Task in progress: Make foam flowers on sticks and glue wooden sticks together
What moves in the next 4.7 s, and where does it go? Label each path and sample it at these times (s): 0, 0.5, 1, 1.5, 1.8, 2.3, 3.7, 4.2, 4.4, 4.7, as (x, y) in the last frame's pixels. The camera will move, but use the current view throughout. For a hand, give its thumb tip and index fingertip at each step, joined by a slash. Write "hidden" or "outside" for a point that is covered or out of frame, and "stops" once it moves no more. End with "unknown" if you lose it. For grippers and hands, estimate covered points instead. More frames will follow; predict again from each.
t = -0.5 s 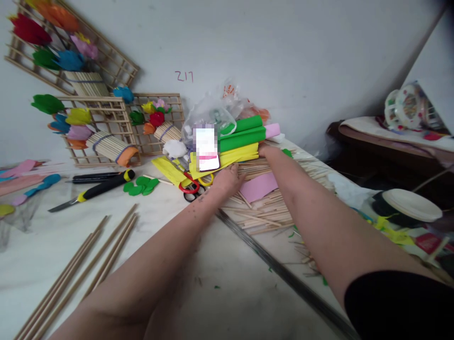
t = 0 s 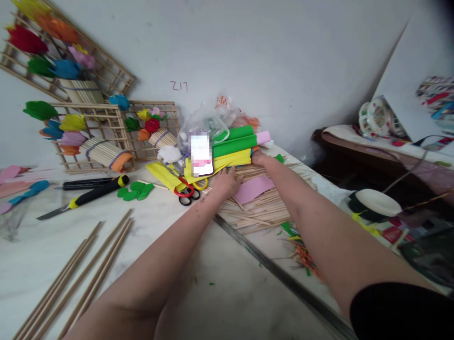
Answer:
bunch of wooden sticks: (75, 279) (75, 279) (75, 279) (75, 279) (75, 279) (75, 279) (84, 278) (108, 270) (46, 220) hidden
left hand: (242, 176)/(232, 167) (244, 178)/(232, 166) (246, 182)/(232, 168) (243, 185)/(232, 184) (241, 186)/(233, 185) (244, 191)/(238, 187) (81, 268)/(68, 271) (124, 270)/(125, 253) (55, 226)/(55, 228) unknown

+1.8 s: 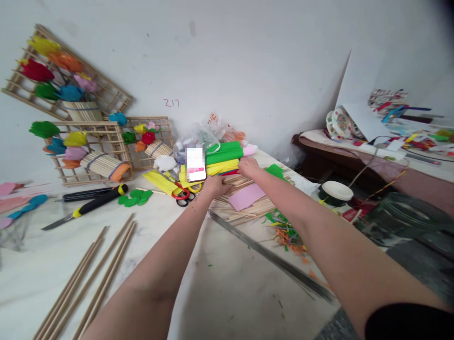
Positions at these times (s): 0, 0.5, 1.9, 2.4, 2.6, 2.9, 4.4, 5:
wooden stick: hidden hidden hidden hidden (55, 221) hidden (142, 245) (79, 260)
bunch of wooden sticks: (85, 280) (85, 280) (93, 279) (115, 270) (75, 219) hidden (162, 245) (169, 243)
left hand: (231, 187)/(224, 187) (234, 191)/(229, 188) (93, 267)/(79, 272) (133, 265)/(131, 251) (86, 221)/(83, 225) unknown
right hand: (237, 171)/(240, 167) (233, 173)/(233, 170) (136, 268)/(134, 262) (142, 260)/(137, 259) (155, 240)/(152, 244) (157, 233)/(153, 239) (156, 234)/(159, 238) (159, 235)/(159, 237)

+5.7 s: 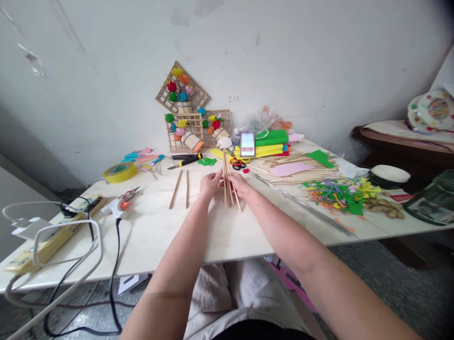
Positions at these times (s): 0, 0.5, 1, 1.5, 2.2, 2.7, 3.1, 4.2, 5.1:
wooden stick: hidden (217, 186) (215, 185) (217, 174) stops
bunch of wooden sticks: (228, 181) (235, 187) (239, 178) (248, 185) (251, 178) (242, 175) stops
wooden stick: hidden hidden hidden hidden hidden hidden hidden (280, 159) (256, 166)
left hand: (221, 171)/(221, 179) (220, 174)/(218, 180) (213, 182)/(210, 181) (236, 183)/(230, 174) (261, 192)/(254, 183) (265, 206)/(253, 183) (265, 198)/(252, 183) (264, 195)/(252, 180) (254, 180)/(251, 188)
right hand: (223, 175)/(222, 179) (227, 180)/(225, 181) (237, 184)/(238, 177) (239, 182)/(240, 178) (273, 162)/(276, 158) (274, 161)/(274, 157) (274, 162)/(274, 158) (295, 156)/(294, 158) (266, 146)/(263, 147)

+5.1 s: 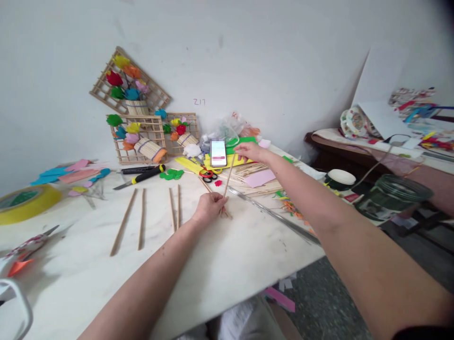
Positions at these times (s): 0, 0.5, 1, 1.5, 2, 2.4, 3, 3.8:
wooden stick: (123, 222) (123, 222) (123, 222) (123, 222) (123, 222) (123, 222) (131, 216) (131, 227)
wooden stick: (142, 219) (142, 219) (142, 219) (142, 219) (142, 219) (142, 219) (139, 212) (133, 225)
wooden stick: (228, 179) (222, 184) (216, 181) (197, 173) (160, 173) (177, 176) (197, 181) hidden
wooden stick: hidden hidden (245, 150) (201, 175) (165, 173) (180, 176) (199, 180) hidden
left hand: (228, 198)/(225, 208) (226, 197)/(223, 208) (221, 192)/(223, 198) (207, 191)/(207, 196) (181, 190)/(181, 197) (185, 197)/(185, 198) (178, 220)/(162, 207) (193, 232)/(173, 206)
right hand: (238, 156)/(235, 157) (251, 173)/(249, 174) (241, 158)/(235, 159) (209, 207)/(204, 209) (186, 194)/(185, 199) unknown

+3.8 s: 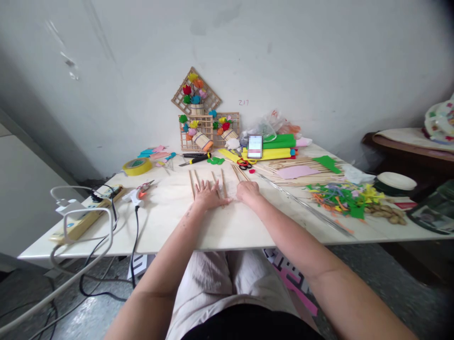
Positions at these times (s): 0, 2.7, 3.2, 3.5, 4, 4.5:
left hand: (230, 199)/(216, 180) (232, 192)/(223, 182) (232, 191)/(224, 183) (233, 191)/(225, 183) (234, 192)/(228, 183) (212, 183)/(208, 172)

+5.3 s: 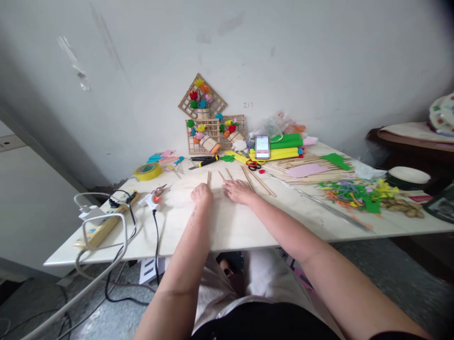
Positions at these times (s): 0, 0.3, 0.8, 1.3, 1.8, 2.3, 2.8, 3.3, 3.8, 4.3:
wooden stick: (207, 182) (210, 181) (229, 182) (231, 179) (223, 168) (212, 169) (207, 167) (207, 166) (207, 164) (202, 174)
wooden stick: (210, 181) (214, 178) (232, 180) (233, 179) (225, 168) (214, 168) (209, 167) (209, 166) (210, 166) (211, 171)
left hand: (210, 192)/(209, 188) (210, 188)/(210, 188) (230, 185)/(229, 187) (236, 186)/(236, 190) (227, 181)/(227, 183) (221, 175)/(223, 177) (220, 176)/(223, 177) (218, 174)/(221, 175) (217, 173)/(219, 175) (212, 174)/(213, 178)
right hand: (225, 192)/(221, 187) (228, 189)/(225, 185) (229, 176)/(232, 179) (229, 176)/(230, 178) (220, 175)/(222, 176) (224, 178)/(222, 180) (217, 186)/(223, 192) stops

